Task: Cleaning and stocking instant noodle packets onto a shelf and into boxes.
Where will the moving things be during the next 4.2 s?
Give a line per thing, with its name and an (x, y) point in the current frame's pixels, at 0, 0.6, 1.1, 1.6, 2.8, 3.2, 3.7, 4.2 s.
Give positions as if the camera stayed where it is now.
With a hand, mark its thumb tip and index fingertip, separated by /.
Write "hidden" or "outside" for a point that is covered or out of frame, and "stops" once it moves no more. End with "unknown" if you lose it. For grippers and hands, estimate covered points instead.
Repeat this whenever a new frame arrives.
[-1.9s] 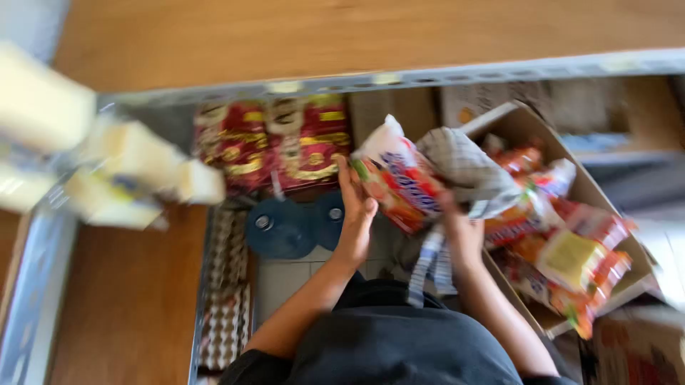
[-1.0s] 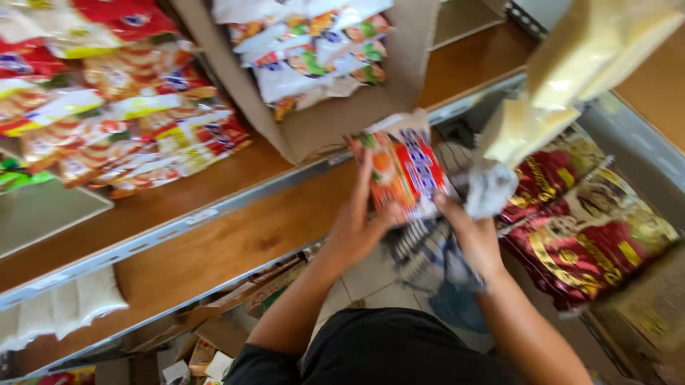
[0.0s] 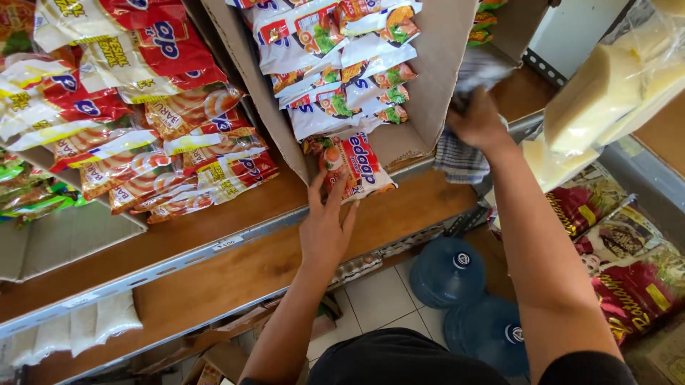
orange and white Sedaap noodle packet: (355, 167) (346, 170) (345, 170) (349, 155) (334, 150) stops
cardboard box of white noodle packets: (345, 70) (342, 71) (338, 67) (335, 57) (354, 52) (334, 67) stops
cardboard box of red and yellow noodle packets: (134, 112) (134, 112) (134, 112) (134, 112) (134, 112) (134, 112) (126, 174) (151, 151)
left hand: (356, 206)/(346, 175) (345, 201)/(342, 180) (337, 199)/(337, 173) (338, 181)/(327, 163) (303, 141)/(266, 107) (197, 268)/(162, 263) (110, 214)/(26, 200) (147, 198)/(62, 178)
right hand: (450, 101)/(471, 68) (329, 132)/(313, 78) (344, 119)/(310, 72) (328, 132)/(314, 65) (417, 60)/(416, 63) (324, 181)/(329, 143) (208, 199)/(247, 138) (208, 178)/(219, 153)

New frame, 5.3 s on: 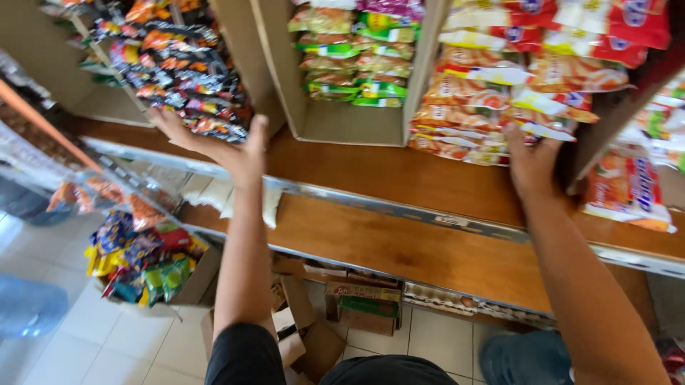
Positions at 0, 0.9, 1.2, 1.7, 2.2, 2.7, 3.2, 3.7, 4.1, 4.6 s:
cardboard box of red and yellow noodle packets: (519, 80) (487, 99) stops
cardboard box of black noodle packets: (177, 70) (192, 66) (184, 65) (193, 52) (196, 59) (184, 59) (178, 61) (178, 53) (200, 49) (200, 49)
left hand: (262, 116)/(165, 117) (214, 98)/(125, 84) (209, 95)/(119, 80) (223, 86)/(137, 71) (222, 90)/(142, 77) (115, 94)/(96, 85) (146, 97)/(130, 83) (132, 105)/(124, 97) (141, 88)/(118, 79) (447, 200)/(451, 177)
right hand: (509, 126)/(541, 106) (274, 132)/(310, 79) (242, 119)/(270, 68) (255, 108)/(268, 62) (254, 111)/(267, 65) (255, 126)/(266, 67) (259, 128)/(266, 68) (268, 130)/(275, 73) (309, 164)/(309, 134) (581, 242)/(630, 220)

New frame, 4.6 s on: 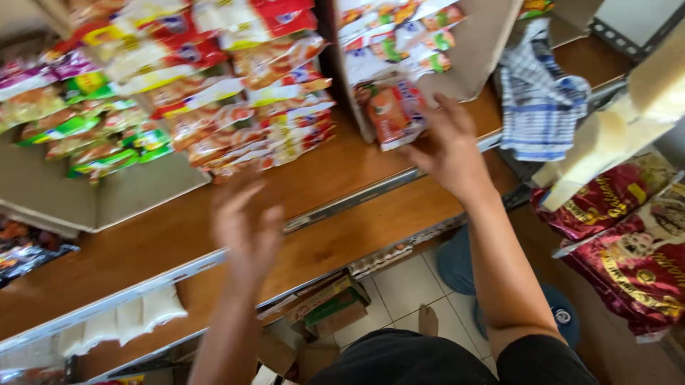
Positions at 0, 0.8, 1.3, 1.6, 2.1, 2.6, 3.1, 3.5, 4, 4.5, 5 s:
blue and white checkered cloth: (541, 98) (541, 98) (541, 98) (541, 98) (543, 80) (549, 251) (568, 286) (614, 381) outside outside outside
orange and white Sedaap noodle packet: (394, 111) (384, 107) (376, 104) (376, 103) (399, 98) (384, 93) (382, 122) stops
cardboard box of white noodle packets: (412, 48) (386, 34) (371, 37) (357, 42) (372, 66) stops
left hand: (277, 202)/(259, 184) (373, 124)/(344, 98) (379, 121)/(340, 98) (374, 119)/(334, 98) (392, 124)/(376, 108) (434, 104)/(400, 78) (527, 177)/(532, 122) outside outside outside outside
right hand: (408, 147)/(420, 107) (380, 146)/(375, 102) (377, 137)/(371, 97) (381, 140)/(373, 96) (527, 92)/(553, 56) (561, 234)/(560, 224) (583, 292)/(585, 280) (621, 372)/outside outside outside outside

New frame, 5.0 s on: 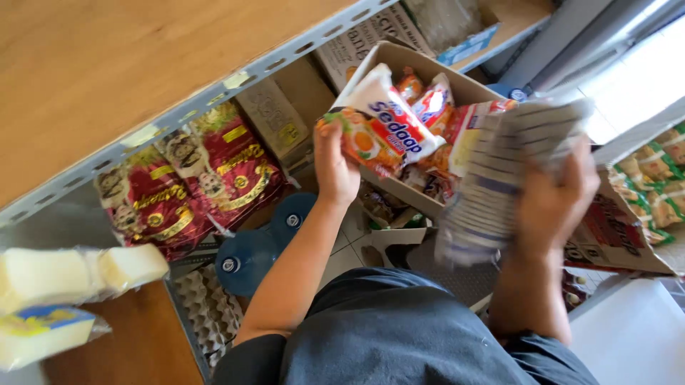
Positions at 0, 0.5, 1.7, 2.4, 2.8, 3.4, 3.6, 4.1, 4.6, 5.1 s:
blue and white checkered cloth: (503, 176) (327, 193) (223, 328) outside outside outside outside outside outside (472, 211)
orange and white Sedaap noodle packet: (380, 126) (297, 209) (159, 324) outside outside outside stops
left hand: (340, 122)/(349, 119) (263, 220)/(272, 211) (138, 360)/(176, 301) outside outside outside outside outside outside (338, 208)/(335, 187)
right hand: (533, 168)/(540, 146) (308, 187)/(309, 149) (244, 352)/(200, 350) outside outside outside outside outside outside/(99, 381) (490, 197)/(489, 183)

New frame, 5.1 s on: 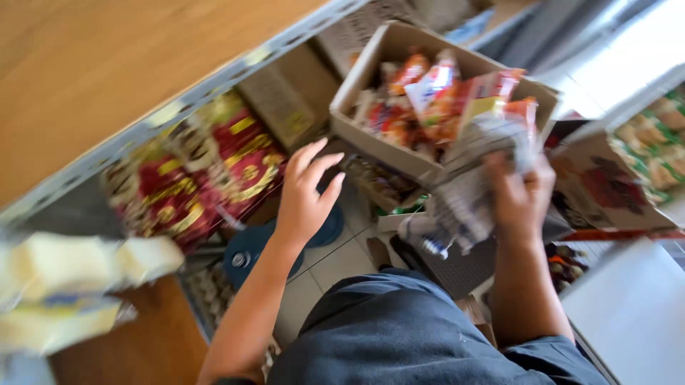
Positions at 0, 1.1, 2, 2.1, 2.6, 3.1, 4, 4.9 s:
blue and white checkered cloth: (476, 176) (451, 124) (337, 222) (348, 195) (277, 219) (177, 328) outside outside
orange and white Sedaap noodle packet: (435, 90) (408, 83) (292, 172) (285, 189) (193, 246) outside outside outside
left hand: (340, 178)/(337, 157) (385, 114)/(384, 119) (264, 181)/(296, 147) (266, 200)/(278, 163) (245, 254)/(185, 250) (194, 351)/(162, 342) outside outside
right hand: (494, 158)/(493, 144) (441, 127)/(448, 89) (341, 230)/(336, 209) (333, 211)/(327, 189) (287, 268)/(269, 231) (199, 334)/(160, 325) outside outside

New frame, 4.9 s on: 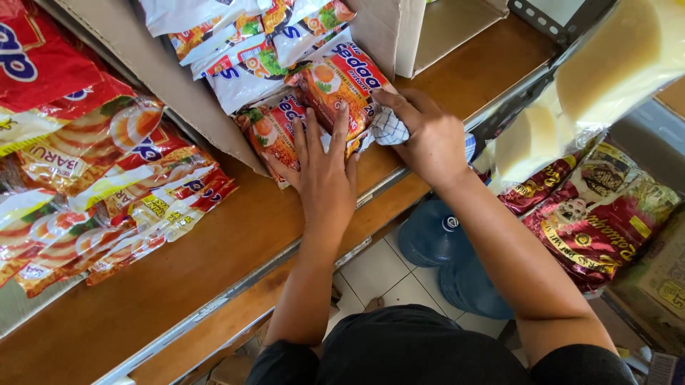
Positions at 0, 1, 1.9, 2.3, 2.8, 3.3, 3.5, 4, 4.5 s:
blue and white checkered cloth: (394, 126) (661, 367) outside outside outside outside (557, 316) (518, 274) (394, 262)
orange and white Sedaap noodle packet: (342, 83) hidden hidden hidden hidden hidden (326, 111) stops
Sedaap noodle packet with yellow back label: outside outside outside outside outside (537, 322) (559, 237) (455, 234) (327, 180)
left hand: (356, 157)/(344, 109) (614, 368)/(644, 364) outside outside outside (581, 310)/(587, 294) (571, 294)/(572, 253) (462, 264)/(411, 206) (294, 236)/(231, 191)
right hand: (383, 133)/(379, 96) (618, 375)/(638, 365) outside outside outside (673, 353)/outside (527, 344)/(550, 324) (515, 270)/(519, 253) (387, 202)/(377, 190)

